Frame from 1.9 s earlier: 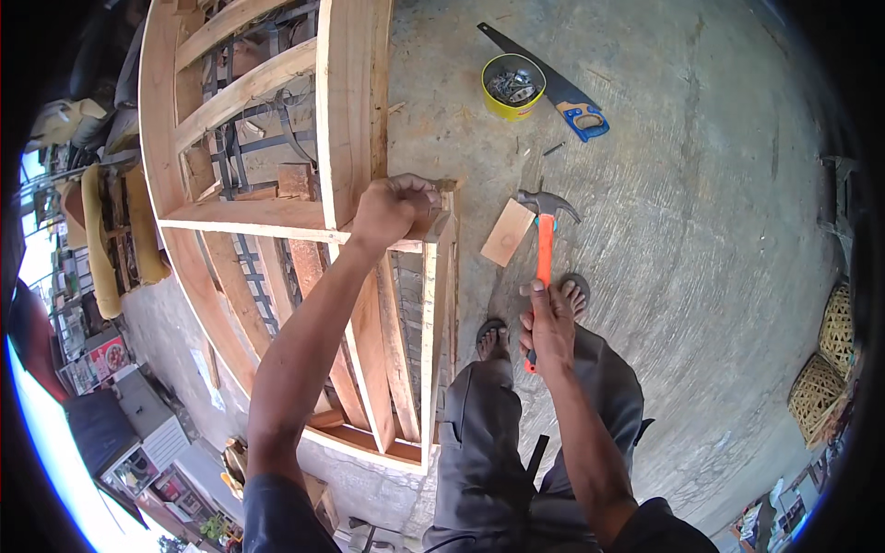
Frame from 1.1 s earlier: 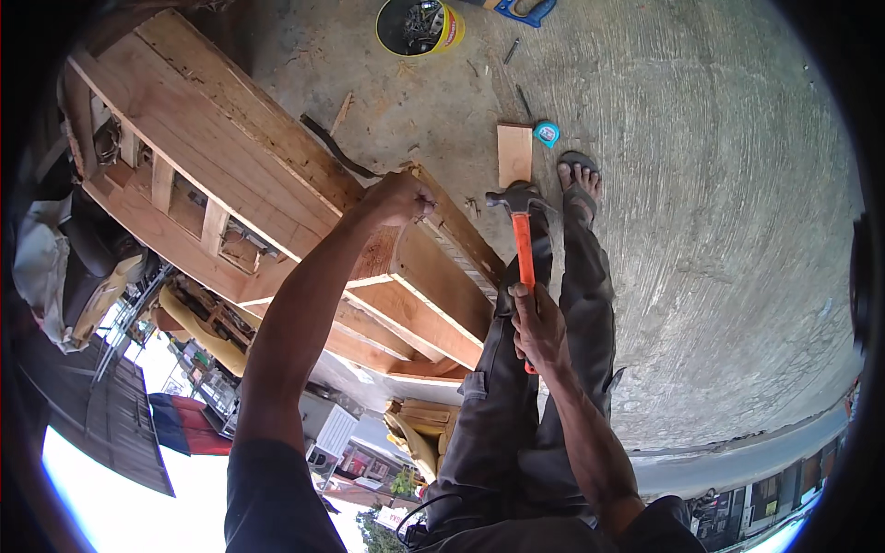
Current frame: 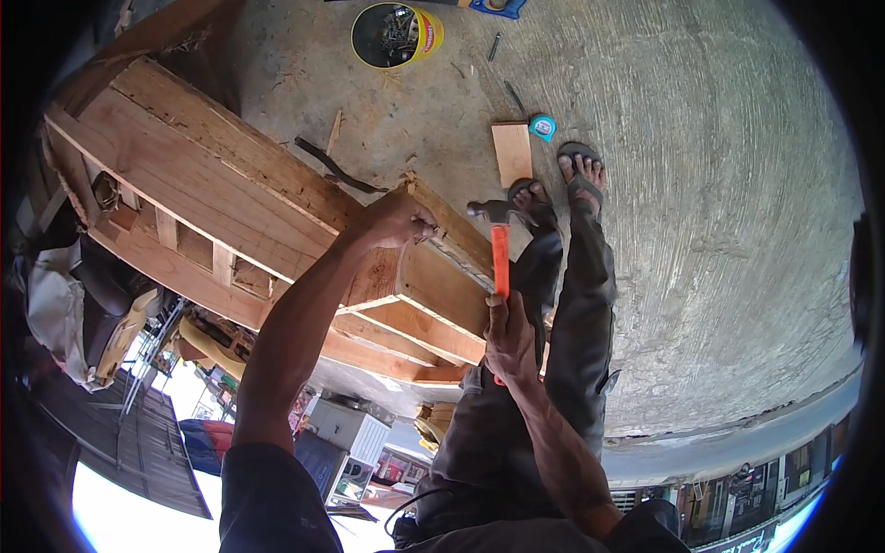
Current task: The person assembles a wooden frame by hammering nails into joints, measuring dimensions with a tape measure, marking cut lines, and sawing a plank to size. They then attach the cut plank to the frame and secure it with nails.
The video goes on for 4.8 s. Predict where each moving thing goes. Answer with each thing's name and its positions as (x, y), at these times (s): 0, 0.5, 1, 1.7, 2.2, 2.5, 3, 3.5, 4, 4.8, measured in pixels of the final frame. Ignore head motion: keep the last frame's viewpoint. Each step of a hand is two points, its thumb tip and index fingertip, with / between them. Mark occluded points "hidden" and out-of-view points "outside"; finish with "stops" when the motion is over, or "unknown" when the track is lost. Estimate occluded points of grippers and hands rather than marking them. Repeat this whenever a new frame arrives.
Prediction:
claw hammer with orange handle: (501, 263) (513, 265) (541, 240) (548, 234) (565, 270) (553, 281) (497, 264) (471, 272) (515, 270) (522, 264)
metal nail: (436, 228) (434, 193) hidden hidden hidden hidden hidden hidden hidden hidden
metal nail: hidden hidden hidden hidden (417, 194) (425, 228) (422, 235) stops
left hand: (428, 232)/(428, 231) (428, 196)/(426, 193) (379, 43)/(378, 38) (384, 53)/(377, 51) (403, 202)/(407, 210) (418, 229)/(416, 229) (410, 233)/(413, 232) (413, 236)/(415, 233) (416, 235)/(413, 233) (409, 247)/(394, 245)
right hand: (493, 313)/(492, 297) (504, 311)/(507, 308) (526, 272)/(529, 281) (531, 261)/(533, 273) (549, 293)/(545, 303) (535, 309)/(533, 313) (496, 309)/(499, 297) (484, 309)/(486, 299) (501, 318)/(504, 309) (509, 314)/(511, 306)

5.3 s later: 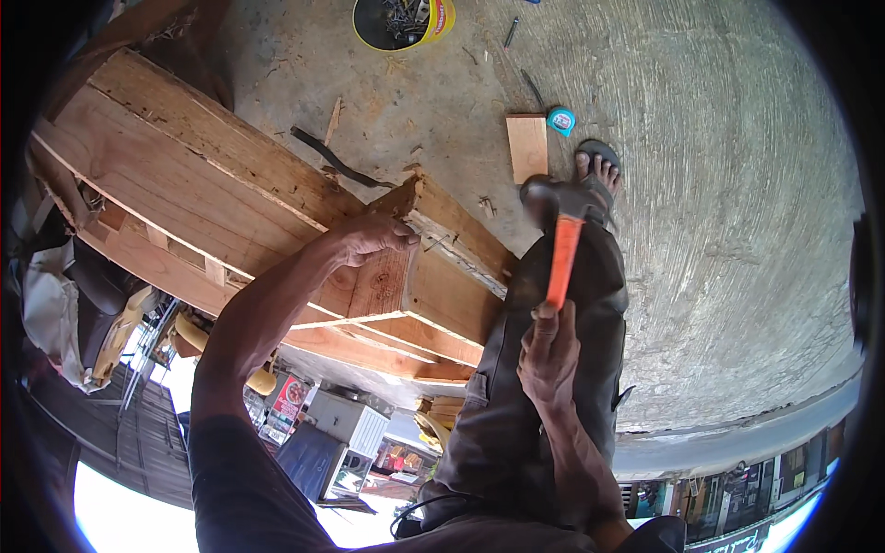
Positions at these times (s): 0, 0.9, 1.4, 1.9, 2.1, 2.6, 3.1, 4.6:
claw hammer with orange handle: (561, 265) (645, 315) (557, 256) (506, 275) (568, 265) (499, 301) (607, 308) (482, 309)
right hand: (545, 316)/(536, 312) (505, 342)/(504, 350) (558, 302)/(552, 308) (525, 314)/(534, 311) (531, 321)/(536, 327) (510, 331)/(518, 332) (513, 340)/(508, 345) (495, 342)/(494, 353)

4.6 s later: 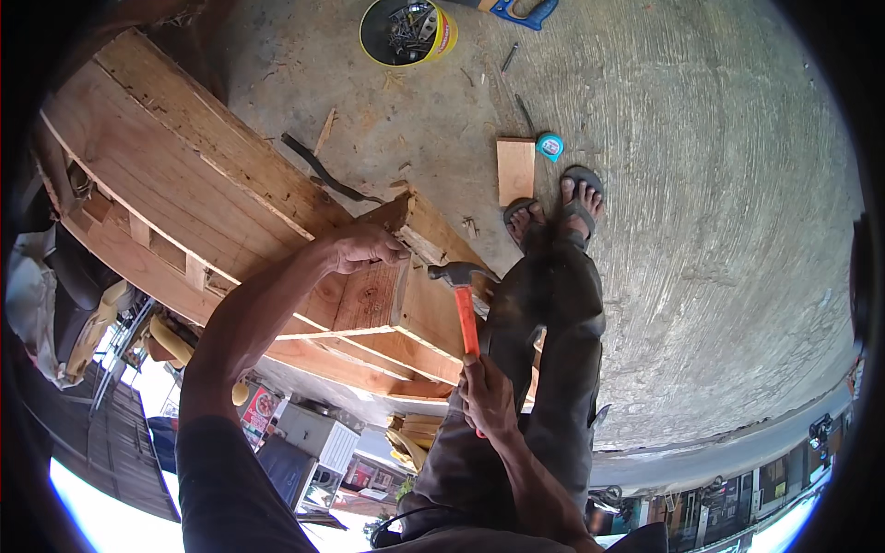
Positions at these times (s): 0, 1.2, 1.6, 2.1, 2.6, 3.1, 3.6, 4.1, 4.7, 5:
claw hammer with orange handle: (467, 325) (483, 317) (458, 327) (459, 323) (464, 323) (488, 310) (509, 318) (524, 309) (553, 262) (570, 236)
left hand: (402, 260)/(408, 256) (414, 227)/(414, 218) (426, 227)/(418, 224) (423, 225)/(417, 221) (428, 224)/(417, 218) (431, 214)/(413, 211) (438, 211)/(419, 208) (438, 237)/(419, 234) (411, 40)/(412, 41) (404, 40)/(404, 44)
right hand: (480, 358)/(477, 369) (459, 371)/(467, 366) (477, 354)/(467, 377) (469, 354)/(471, 359) (484, 356)/(481, 362) (469, 359)/(469, 353) (469, 340)/(467, 352) (524, 337)/(524, 363) (534, 293)/(546, 312) (550, 275)/(564, 293)

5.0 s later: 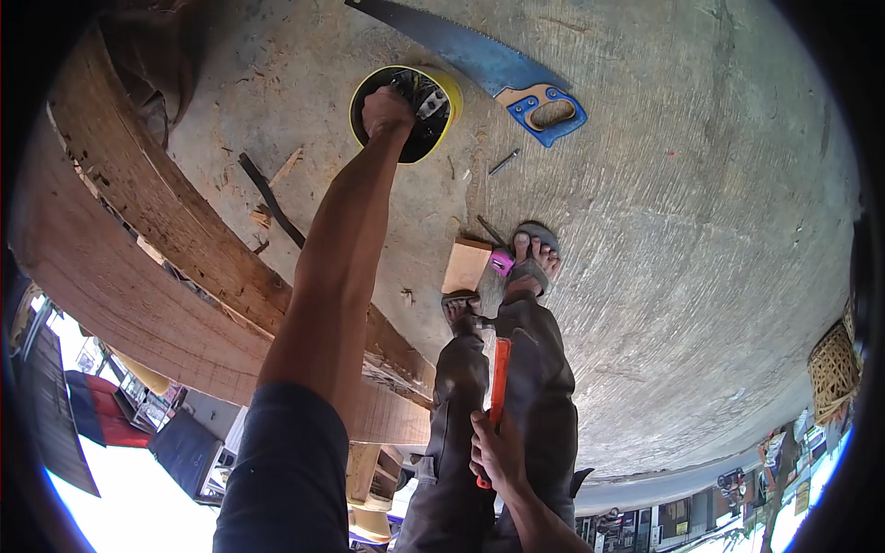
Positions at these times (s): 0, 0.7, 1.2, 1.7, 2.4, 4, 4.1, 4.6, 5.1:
claw hammer with orange handle: (499, 380) (497, 378) (495, 399) (458, 445) (408, 420) (415, 440) (526, 424) (431, 440) (407, 429)
metal nail: hidden (410, 134) (370, 349) (372, 358) (369, 360) hidden hidden hidden hidden
left hand: (397, 93)/(395, 96) (396, 144)/(398, 146) (358, 360)/(367, 345) (366, 365)/(363, 355) (359, 370)/(357, 359) (303, 384)/(301, 366) (306, 386)/(300, 370) stops
right hand: (474, 414)/(482, 426) (473, 407)/(480, 415) (473, 417)/(478, 424) (436, 461)/(440, 467) (401, 450)/(409, 442) (470, 441)/(457, 455) (490, 442)/(475, 457) (460, 447)/(457, 465) (469, 436)/(454, 450)

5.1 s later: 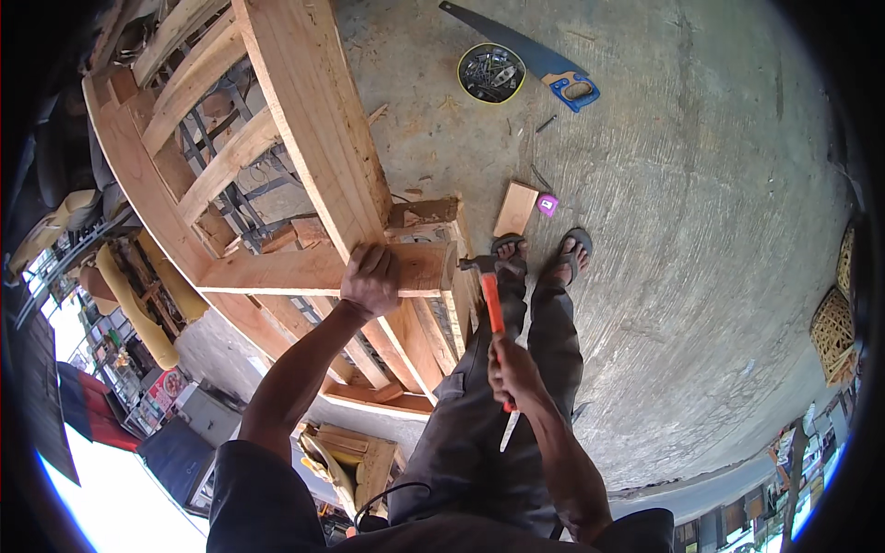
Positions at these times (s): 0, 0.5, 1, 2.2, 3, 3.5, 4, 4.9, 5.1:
claw hammer with orange handle: (494, 308) (587, 327) (538, 313) (637, 264) (667, 230) (658, 219) (653, 212) stops
left hand: (395, 274)/(391, 262) (396, 277)/(391, 263) (397, 272)/(391, 260) (491, 125)/(490, 117) (477, 82)/(473, 88) (488, 91)/(482, 97) (481, 78)/(485, 86) (519, 91)/(517, 84) (501, 75)/(507, 79)
right hand: (553, 304)/(540, 323) (556, 326)/(539, 343) (504, 334)/(496, 355) (634, 293)/(641, 303) (666, 261)/(674, 268) (661, 249)/(669, 259) (657, 244)/(664, 253) stops

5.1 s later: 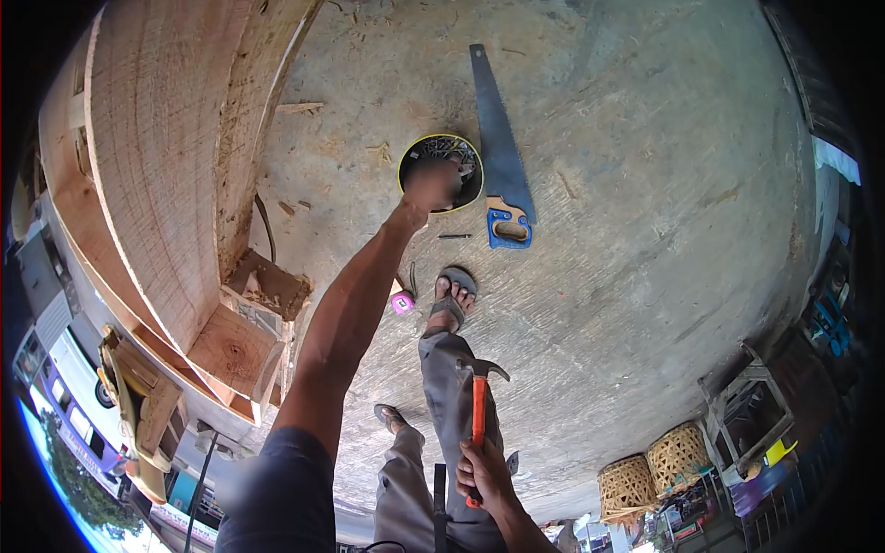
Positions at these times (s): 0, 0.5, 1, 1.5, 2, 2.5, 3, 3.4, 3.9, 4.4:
claw hammer with orange handle: (478, 415) (486, 412) (494, 409) (488, 410) (482, 417) (467, 446) (376, 493) (297, 499) (168, 391) (228, 397)
small bunch of metal nails: hidden hidden hidden hidden hidden outside outside (297, 524) hidden hidden
left hand: (455, 173)/(457, 177) (433, 155)/(428, 148) (430, 161)/(427, 163) (423, 173)/(422, 172) (442, 192)/(447, 200) outside outside (293, 523)/(308, 532) (306, 493)/(317, 495) (282, 486)/(291, 490)
right hand: (461, 442)/(466, 451) (470, 440)/(472, 449) (479, 437)/(481, 446) (471, 438)/(475, 446) (467, 443)/(471, 449) (459, 457)/(465, 461) (386, 502)/(395, 501) (307, 512)/(318, 508) (186, 406)/(189, 397) (229, 402)/(236, 402)

